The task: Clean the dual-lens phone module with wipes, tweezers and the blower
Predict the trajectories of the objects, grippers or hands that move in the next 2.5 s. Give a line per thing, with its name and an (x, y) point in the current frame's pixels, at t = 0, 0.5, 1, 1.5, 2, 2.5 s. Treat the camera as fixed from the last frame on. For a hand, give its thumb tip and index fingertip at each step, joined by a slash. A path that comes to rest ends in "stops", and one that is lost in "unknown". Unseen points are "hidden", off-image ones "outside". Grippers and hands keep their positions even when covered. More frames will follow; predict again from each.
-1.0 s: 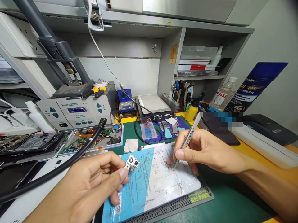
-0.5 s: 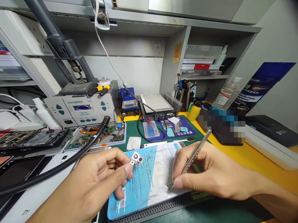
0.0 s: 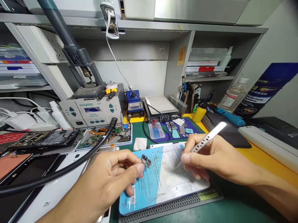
dual-lens phone camera module: (146, 161) (146, 164) (148, 166) (147, 155) stops
silver perforated tweezers: (201, 144) (184, 130) (180, 143) (178, 144) (176, 144) (177, 148)
left hand: (147, 164)/(143, 177) (146, 169)/(141, 177) (147, 173)/(139, 176) (144, 162)/(141, 168) (147, 164)/(144, 167) (147, 158)/(145, 174)
right hand: (182, 166)/(189, 162) (168, 140)/(171, 144) (167, 154)/(161, 154) (158, 148)/(157, 157) (158, 150)/(155, 161) (157, 155)/(156, 160)

